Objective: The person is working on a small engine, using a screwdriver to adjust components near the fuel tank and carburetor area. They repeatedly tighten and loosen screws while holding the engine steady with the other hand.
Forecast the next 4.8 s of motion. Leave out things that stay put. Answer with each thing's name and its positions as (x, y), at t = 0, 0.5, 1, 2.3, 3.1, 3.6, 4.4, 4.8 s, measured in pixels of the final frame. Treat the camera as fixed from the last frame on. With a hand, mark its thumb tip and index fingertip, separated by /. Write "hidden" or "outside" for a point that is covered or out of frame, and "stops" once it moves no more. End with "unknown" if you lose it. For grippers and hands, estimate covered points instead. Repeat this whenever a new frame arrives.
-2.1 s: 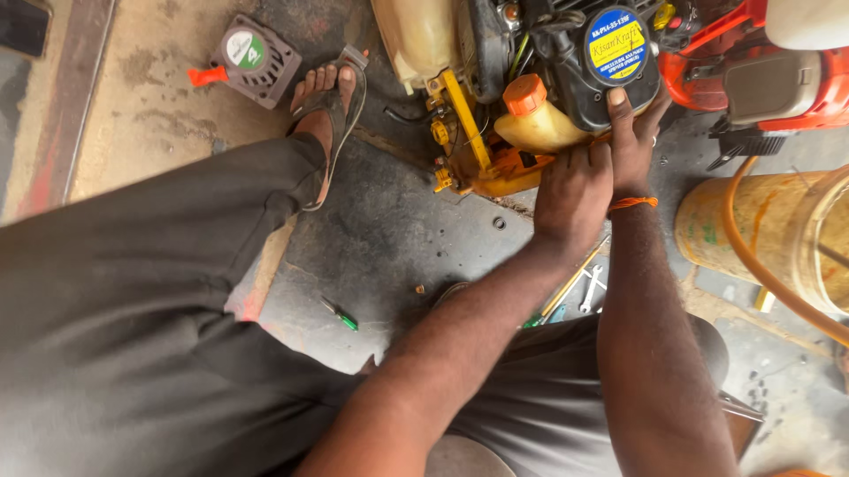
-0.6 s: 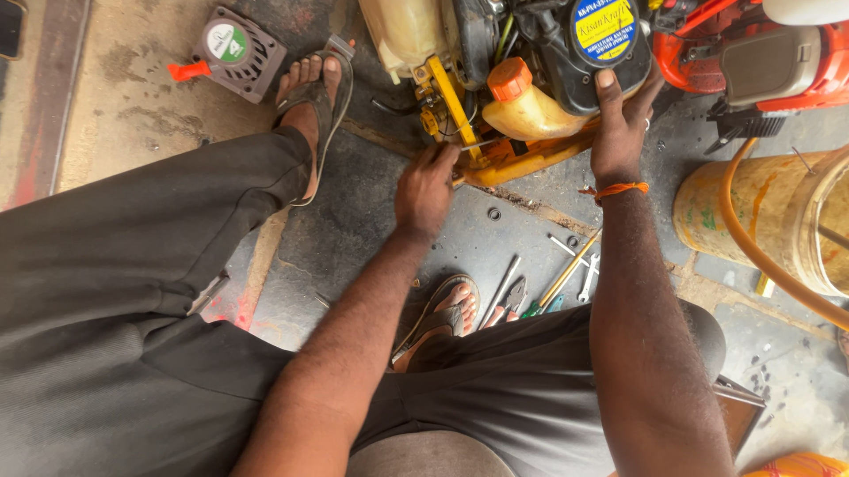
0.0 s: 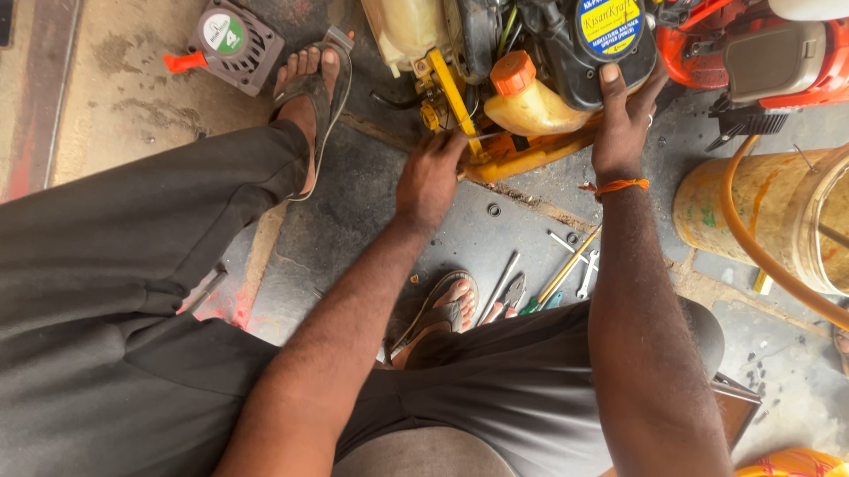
small silver open-end wrench: (475, 139) (482, 143) (499, 135) hidden (463, 139) (470, 142) hidden hidden
left hand: (449, 160)/(461, 137) (474, 152)/(477, 136) (500, 147)/(499, 133) (546, 163)/(549, 148) (444, 161)/(447, 141) (452, 161)/(458, 141) (484, 154)/(491, 131) (519, 148)/(521, 145)

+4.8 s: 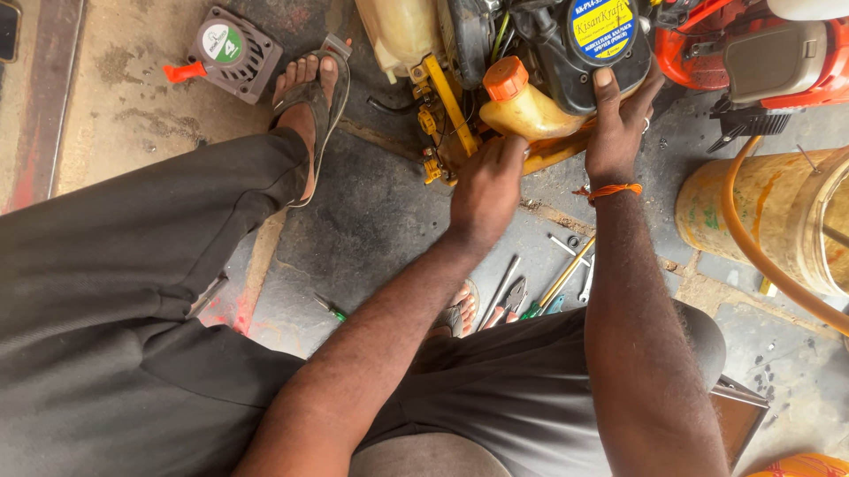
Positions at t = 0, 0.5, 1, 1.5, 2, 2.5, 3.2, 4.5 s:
small silver open-end wrench: hidden hidden (463, 156) (468, 147) (473, 143) (475, 150) (475, 147) (522, 153)
left hand: (516, 153)/(518, 150) (531, 167)/(537, 149) (452, 170)/(450, 158) (449, 168)/(455, 147) (447, 168)/(455, 143) (450, 170)/(461, 150) (460, 165)/(470, 145) (518, 161)/(518, 144)

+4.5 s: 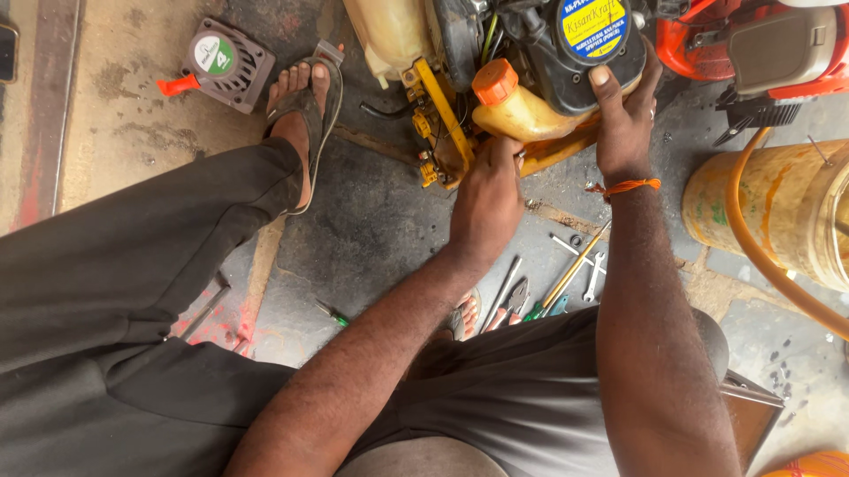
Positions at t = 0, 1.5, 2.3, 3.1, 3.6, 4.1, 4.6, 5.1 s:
small silver open-end wrench: (517, 155) (462, 162) (565, 106) (449, 151) (467, 147) (467, 149) (476, 147) (481, 158)
left hand: (513, 164)/(513, 147) (460, 164)/(453, 158) (545, 93)/(525, 79) (434, 151)/(441, 147) (451, 152)/(460, 145) (460, 156)/(468, 145) (468, 154)/(473, 147) (490, 158)/(489, 146)
right hand: (597, 76)/(638, 38) (603, 65)/(642, 28) (539, 130)/(531, 114) (602, 64)/outside (578, 62)/outside (580, 69)/outside (573, 70)/outside (571, 63)/outside

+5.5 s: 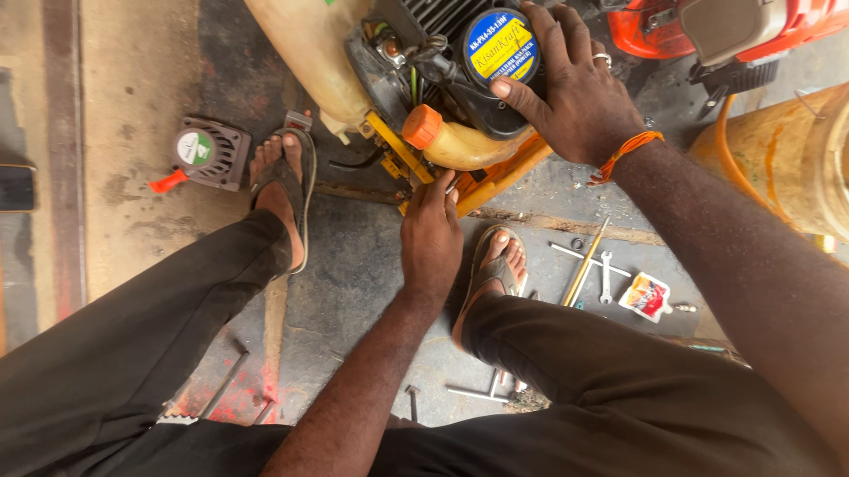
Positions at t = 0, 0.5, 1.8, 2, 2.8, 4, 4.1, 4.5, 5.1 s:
small silver open-end wrench: (452, 184) (446, 181) (428, 200) (426, 203) (430, 183) (436, 185) (426, 193) (435, 183) (440, 196)
left hand: (452, 193)/(448, 173) (440, 193)/(434, 179) (469, 203)/(471, 193) (422, 214)/(415, 203) (413, 202)/(407, 199) (426, 193)/(427, 199) (425, 201)/(424, 199) (424, 195)/(420, 185) (452, 197)/(438, 200)

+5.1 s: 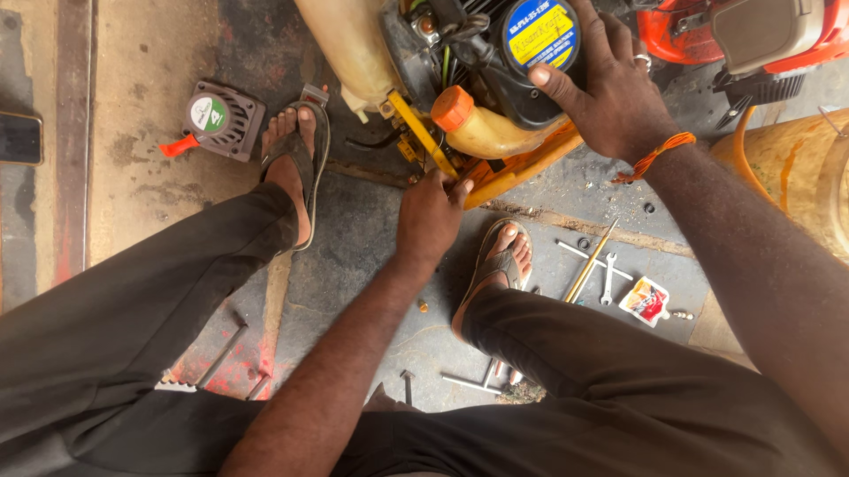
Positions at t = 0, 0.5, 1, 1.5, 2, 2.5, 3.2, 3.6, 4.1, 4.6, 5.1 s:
small silver open-end wrench: (455, 183) (476, 169) (479, 169) (457, 173) (438, 177) (445, 182) (463, 179) (458, 183) (451, 189) (450, 176) (439, 174)
left hand: (468, 185)/(453, 187) (485, 171)/(489, 175) (485, 179)/(486, 189) (541, 168)/(529, 184) (434, 192)/(433, 187) (434, 200)/(435, 183) (463, 185)/(461, 173) (523, 182)/(528, 159) (446, 199)/(440, 188) (439, 188)/(437, 178) (427, 190)/(425, 178)
right hand: (538, 83)/outside (535, 84)/outside (537, 83)/outside (536, 82)/outside (539, 81)/outside (544, 75)/(570, 13) (544, 79)/(571, 25) (543, 74)/(572, 19) (544, 77)/(572, 8) (545, 77)/(573, 17) (550, 80)/(574, 22)

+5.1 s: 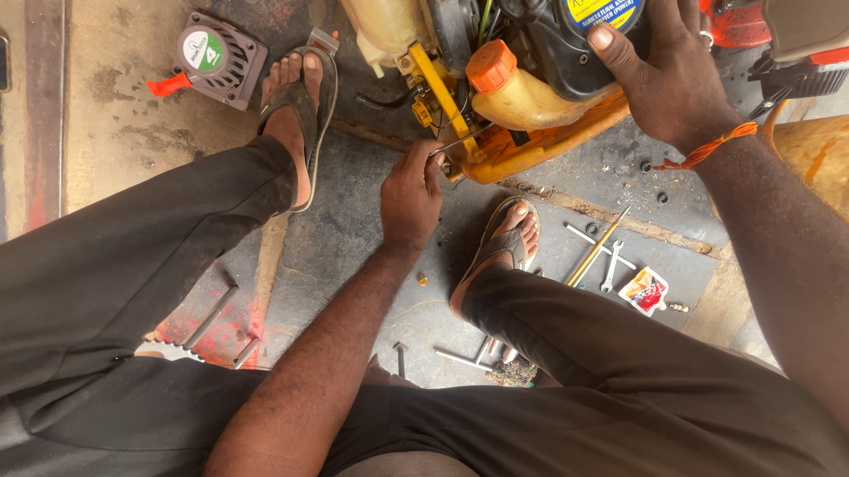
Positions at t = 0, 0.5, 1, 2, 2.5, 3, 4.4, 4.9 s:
small silver open-end wrench: (455, 143) (480, 139) (473, 145) (463, 154) (442, 137) (476, 137) hidden hidden
left hand: (440, 159)/(439, 146) (474, 146)/(475, 131) (519, 159)/(524, 144) (451, 170)/(445, 170) (450, 145)/(439, 156) (465, 141)/(463, 149) (524, 166)/(520, 150) (568, 155)/(560, 159)
right hand: (596, 46)/outside (595, 50)/outside (594, 47)/(619, 3) (595, 43)/outside (595, 43)/outside (597, 50)/outside (591, 46)/outside (598, 44)/outside

